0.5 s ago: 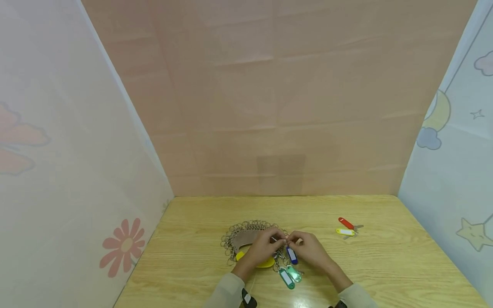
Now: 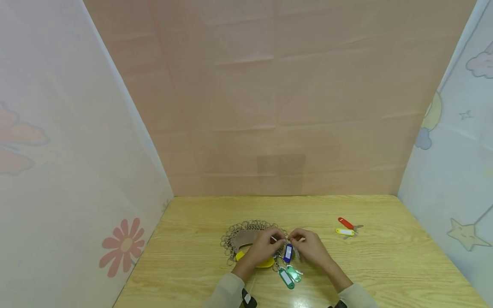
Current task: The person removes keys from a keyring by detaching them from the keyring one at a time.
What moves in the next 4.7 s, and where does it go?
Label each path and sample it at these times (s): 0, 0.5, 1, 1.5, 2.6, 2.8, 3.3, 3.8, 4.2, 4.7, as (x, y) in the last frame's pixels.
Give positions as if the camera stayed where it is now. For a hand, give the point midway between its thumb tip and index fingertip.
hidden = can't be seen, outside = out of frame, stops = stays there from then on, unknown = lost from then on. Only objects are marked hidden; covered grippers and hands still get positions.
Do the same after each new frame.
key with blue tag: (289, 252) (290, 253) (287, 250) (285, 252) (290, 242) (291, 240) (294, 237) (298, 233) (301, 231) (308, 229)
right hand: (294, 244) (294, 244) (295, 243) (293, 247) (298, 238) (298, 237) (302, 233) (305, 229) (310, 227) (315, 225)

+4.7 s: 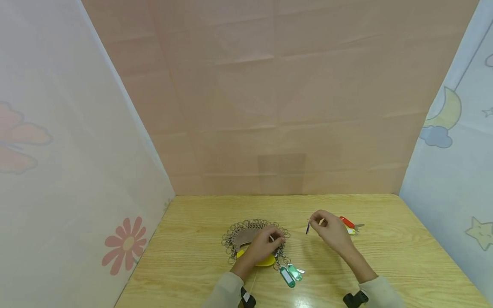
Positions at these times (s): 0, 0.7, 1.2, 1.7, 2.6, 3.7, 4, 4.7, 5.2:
key with blue tag: (308, 228) (318, 223) (328, 222) (339, 222) (346, 228) stops
left hand: (290, 243) (289, 243) (289, 242) (290, 243) (289, 243) (287, 241) (287, 241) (289, 252) (291, 261)
right hand: (316, 224) (327, 219) (338, 218) (348, 218) (356, 224) (353, 227) (335, 233) (299, 260) (292, 268)

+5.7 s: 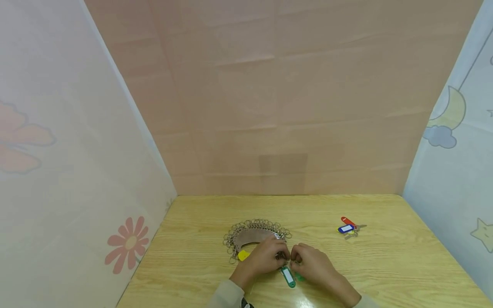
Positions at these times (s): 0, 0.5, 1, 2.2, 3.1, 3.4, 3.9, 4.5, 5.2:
key with green tag: (298, 275) (298, 270) (295, 254) (290, 253) (289, 252) (288, 253) (285, 255) (286, 250) (290, 257)
left hand: (293, 264) (295, 261) (292, 250) (292, 249) (290, 245) (290, 246) (292, 249) stops
right hand: (296, 268) (298, 261) (298, 250) (296, 248) stops

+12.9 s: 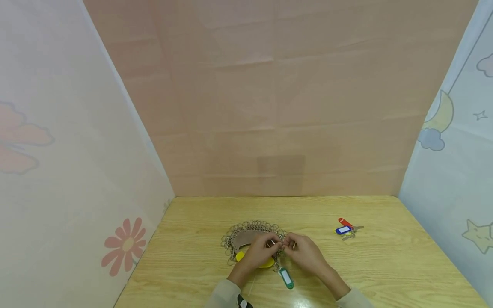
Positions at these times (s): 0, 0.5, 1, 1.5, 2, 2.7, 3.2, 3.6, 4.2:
key with green tag: (283, 253) (283, 253) (283, 253) (283, 252) (284, 250) (289, 244) (298, 236) (311, 230) (331, 227)
right hand: (287, 251) (288, 252) (287, 253) (288, 252) (290, 250) (295, 244) (305, 237) (319, 230) (338, 225)

